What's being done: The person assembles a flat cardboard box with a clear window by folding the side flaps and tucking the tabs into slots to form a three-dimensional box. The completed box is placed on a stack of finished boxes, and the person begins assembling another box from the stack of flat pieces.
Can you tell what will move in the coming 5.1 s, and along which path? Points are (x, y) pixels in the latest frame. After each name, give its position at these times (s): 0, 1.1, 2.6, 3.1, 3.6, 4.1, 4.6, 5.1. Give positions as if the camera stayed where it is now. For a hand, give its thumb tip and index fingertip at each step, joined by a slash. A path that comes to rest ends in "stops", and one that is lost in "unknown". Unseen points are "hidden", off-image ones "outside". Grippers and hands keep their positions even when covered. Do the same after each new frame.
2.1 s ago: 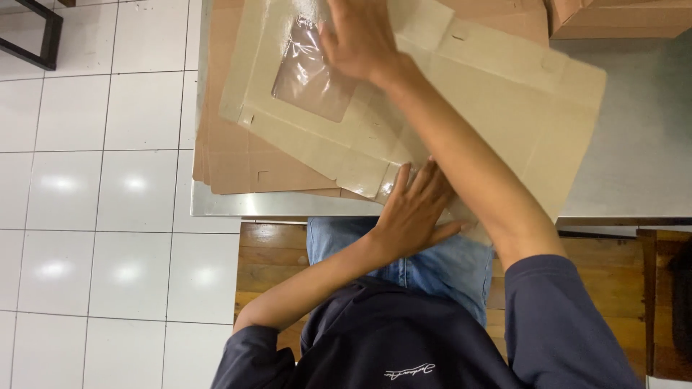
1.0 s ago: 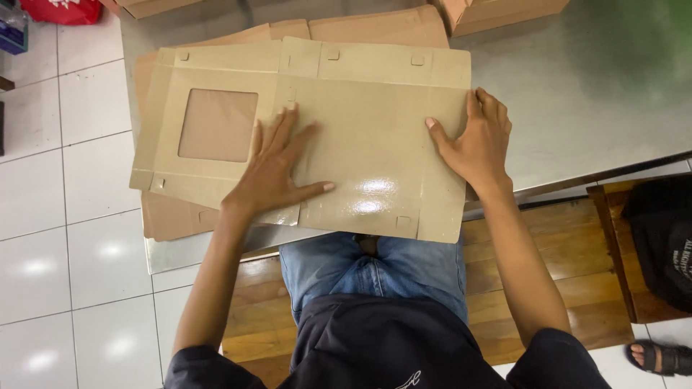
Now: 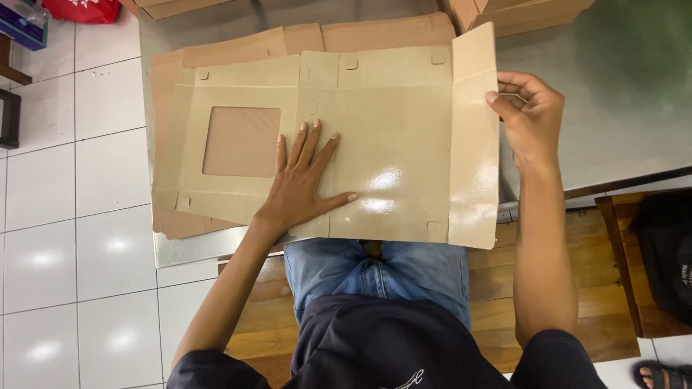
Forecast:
cardboard box with clear window: (330, 143) (303, 133) (280, 122) (268, 111) (254, 116) (247, 109) (248, 106) (249, 102)
left hand: (356, 196)/(338, 134) (183, 141)/(146, 137) (384, 172)/(387, 116) (379, 128)/(389, 124) (364, 122)/(375, 109) (354, 123)/(365, 115) (357, 131)/(373, 123) (356, 138)/(374, 129)
right hand: (485, 95)/(495, 77) (435, 66)/(429, 45) (407, 133)/(407, 128) (399, 170)/(393, 169) (380, 178)/(377, 176) (381, 143)/(380, 151) stops

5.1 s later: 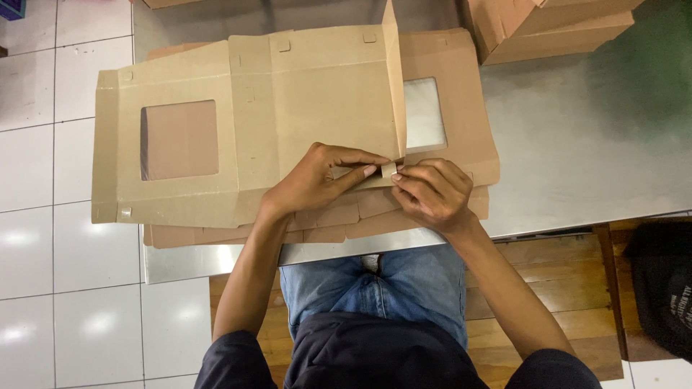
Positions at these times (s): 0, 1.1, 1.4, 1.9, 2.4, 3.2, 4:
cardboard box with clear window: (259, 124) (253, 130) (251, 130) (247, 131) (240, 136) (247, 145) (261, 159)
left hand: (373, 170)/(394, 162) (374, 176)/(390, 171) (378, 185)/(394, 173) (370, 200)/(388, 181) (367, 206)/(388, 188) (374, 202)/(393, 190) (394, 202)/(395, 197)
right hand: (396, 169)/(397, 183) (391, 172)/(394, 189) (391, 171)/(394, 185) (388, 172)/(383, 174) (396, 171)/(395, 193) (399, 173)/(405, 187) (406, 186)/(398, 175)

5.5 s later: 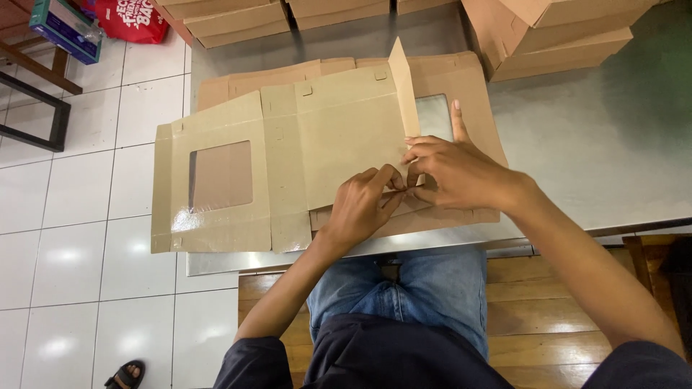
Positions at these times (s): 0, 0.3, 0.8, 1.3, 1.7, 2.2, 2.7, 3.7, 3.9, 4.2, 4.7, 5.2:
cardboard box with clear window: (290, 160) (303, 156) (297, 155) (304, 161) (306, 156) (325, 141) (328, 131) (326, 110) (329, 104) stops
left hand: (398, 196)/(398, 186) (352, 222)/(351, 177) (328, 245)/(324, 202) (312, 237)/(319, 216) (312, 210)/(325, 198) (354, 192)/(360, 185) (354, 181)/(362, 174) (357, 161)/(363, 163) (359, 158)/(365, 162) stops
right hand: (416, 198)/(418, 189) (431, 188)/(436, 181) (355, 209)/(351, 202) (367, 193)/(360, 191) (368, 206)/(365, 206) (366, 200)/(362, 201) (366, 185)/(362, 189) (361, 164)/(365, 177) (364, 163)/(373, 179) (368, 157)/(379, 178) (370, 151)/(381, 174) (365, 151)/(372, 166)

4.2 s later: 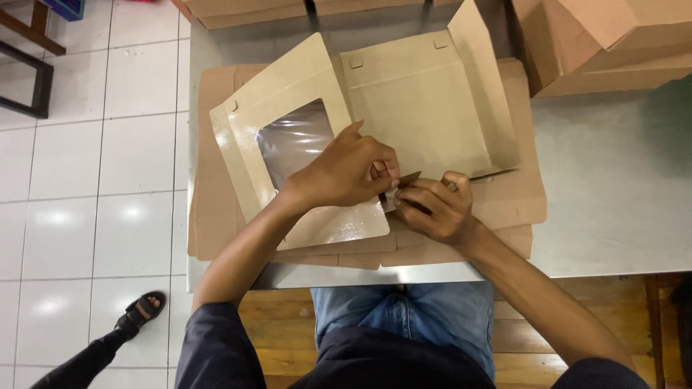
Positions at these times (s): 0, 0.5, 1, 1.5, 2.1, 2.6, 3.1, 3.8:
cardboard box with clear window: (357, 124) (358, 125) (356, 124) (355, 125) (359, 123) (351, 122) (345, 134) (352, 158)
left hand: (386, 182)/(393, 184) (385, 181)/(394, 182) (388, 186)/(395, 187) (389, 201)/(396, 184) (380, 210)/(385, 204) (372, 199)/(388, 198) (359, 202)/(375, 202) (315, 237)/(330, 237)
right hand: (398, 191)/(407, 212) (400, 183)/(410, 208) (395, 184)/(401, 200) (400, 192)/(412, 171) (397, 185)/(393, 197) (393, 178)/(383, 188) (425, 192)/(415, 186) (436, 122)/(433, 109)

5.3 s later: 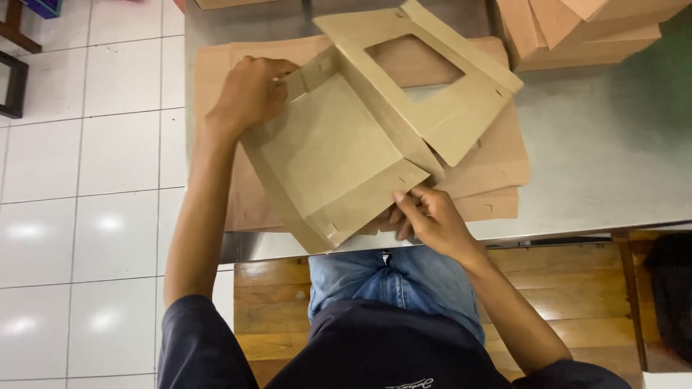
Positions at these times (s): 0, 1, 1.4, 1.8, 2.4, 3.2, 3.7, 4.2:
cardboard box with clear window: (378, 119) (386, 108) (378, 101) (378, 101) (382, 94) (386, 89) (376, 92) (377, 88)
left hand: (277, 87)/(304, 74) (269, 75)/(291, 67) (275, 212)/(279, 178) (301, 193)/(298, 190) (277, 153)/(273, 153) (299, 169)/(305, 166) (304, 167)/(311, 168) (301, 173)/(307, 170)
right hand: (395, 197)/(395, 215) (363, 181)/(370, 183) (358, 155)/(358, 154) (323, 160)/(314, 152) (338, 170)/(336, 170) (319, 177)/(320, 180) stops

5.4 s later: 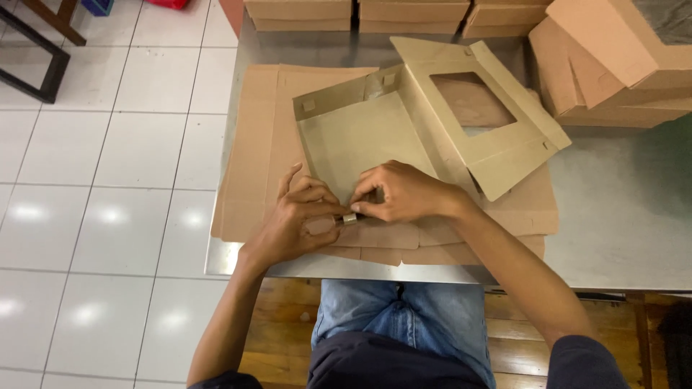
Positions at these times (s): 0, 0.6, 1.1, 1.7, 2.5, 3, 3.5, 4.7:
cardboard box with clear window: (424, 132) (420, 135) (426, 141) (426, 135) (428, 119) (414, 128) (407, 130) (413, 127)
left hand: (337, 225)/(344, 216) (342, 233)/(345, 223) (339, 223)/(343, 220) (378, 204)/(389, 182) (378, 187)/(381, 194) (388, 186)/(392, 190) (394, 178)/(398, 182) (390, 181)/(393, 186)
right hand: (353, 205)/(350, 208) (345, 213)/(353, 218) (350, 205)/(352, 214) (460, 210)/(437, 191) (447, 166)/(442, 168) (419, 167)/(412, 165) (402, 165)/(400, 163) (409, 172)/(403, 174)

